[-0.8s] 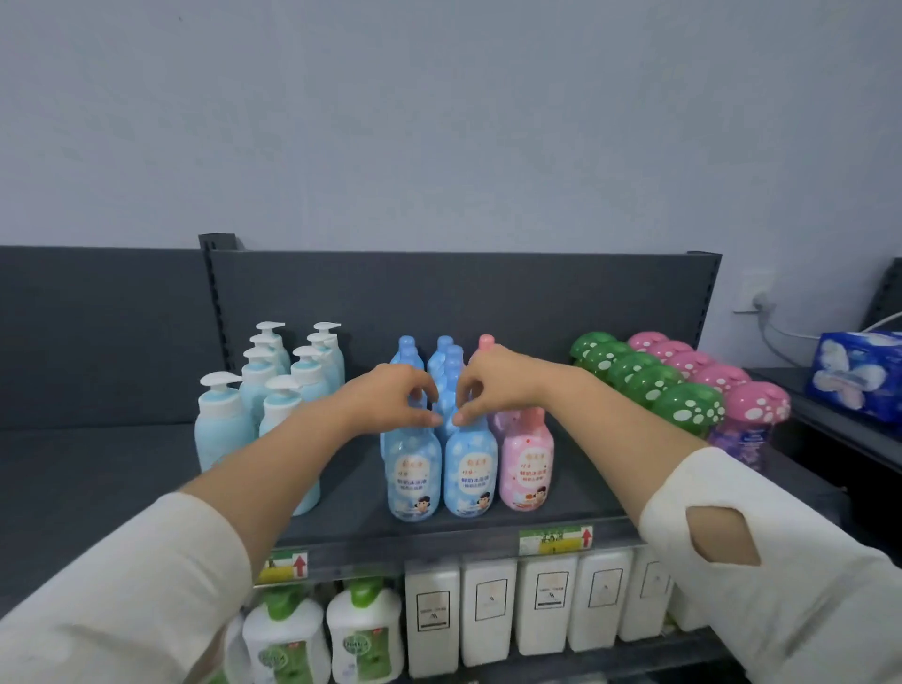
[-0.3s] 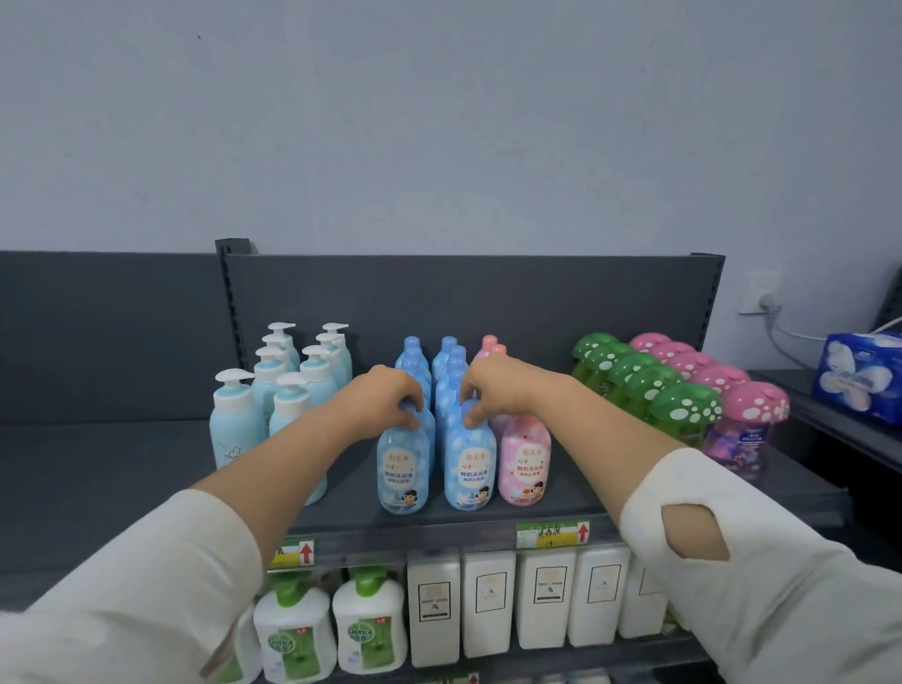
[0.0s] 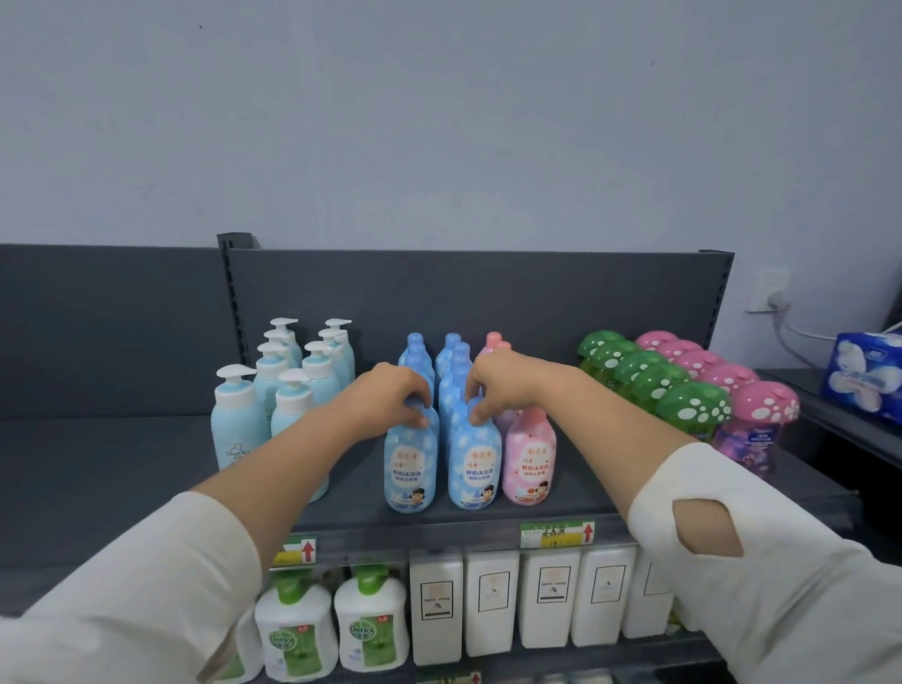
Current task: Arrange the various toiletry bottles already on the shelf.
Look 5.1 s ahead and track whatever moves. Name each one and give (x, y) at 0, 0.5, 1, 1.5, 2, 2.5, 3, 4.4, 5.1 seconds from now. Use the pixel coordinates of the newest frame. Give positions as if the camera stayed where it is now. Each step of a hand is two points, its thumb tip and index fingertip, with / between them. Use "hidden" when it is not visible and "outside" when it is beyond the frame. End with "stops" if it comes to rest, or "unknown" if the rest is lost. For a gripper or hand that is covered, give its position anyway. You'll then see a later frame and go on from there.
pale blue pump bottle: (238, 423) (238, 423) (238, 423) (216, 445) (239, 447) (254, 451) stops
pale blue pump bottle: (295, 424) (295, 424) (295, 424) (287, 443) (299, 446) (313, 447) stops
left hand: (425, 416)/(427, 402) (432, 401)/(428, 392) (296, 362)/(306, 362) (256, 402)/(240, 329) (262, 434)/(253, 395) (209, 450)/(252, 400) (275, 389)/(283, 360) (240, 349)/(261, 352) (272, 366)/(287, 357)
right hand: (470, 418)/(469, 399) (456, 405)/(462, 389) (386, 385)/(384, 377) (287, 427)/(308, 388) (290, 441)/(301, 403) (357, 416)/(326, 395) (323, 384)/(322, 372) (349, 358)/(348, 353) (341, 363)/(330, 360)

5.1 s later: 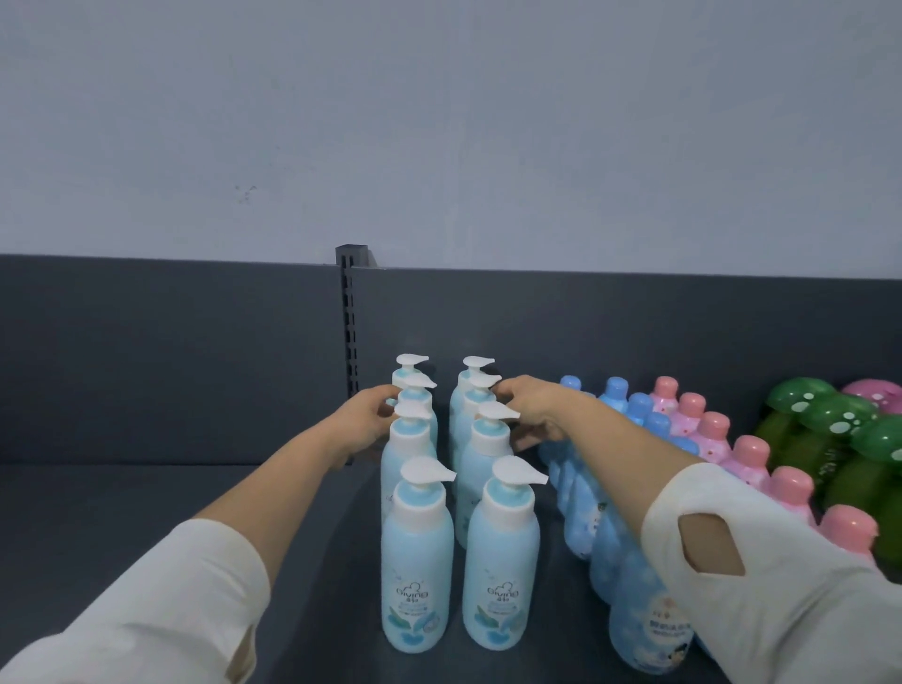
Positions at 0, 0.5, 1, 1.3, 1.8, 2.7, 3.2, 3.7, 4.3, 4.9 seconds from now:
left hand: (404, 420)/(419, 408) (406, 422)/(428, 407) (385, 376)/(390, 379) (406, 393)/(405, 384) (410, 395)/(416, 382) (426, 361)/(429, 357) (415, 347)/(416, 339) (405, 354)/(402, 355) (420, 416)/(429, 402) (428, 420)/(435, 390)
right hand: (491, 419)/(479, 415) (496, 417)/(475, 411) (492, 394)/(491, 386) (491, 400)/(477, 394) (492, 399)/(480, 396) (466, 368)/(467, 363) (480, 346)/(487, 337) (486, 353)/(487, 359) (481, 423)/(477, 405) (474, 425)/(471, 387)

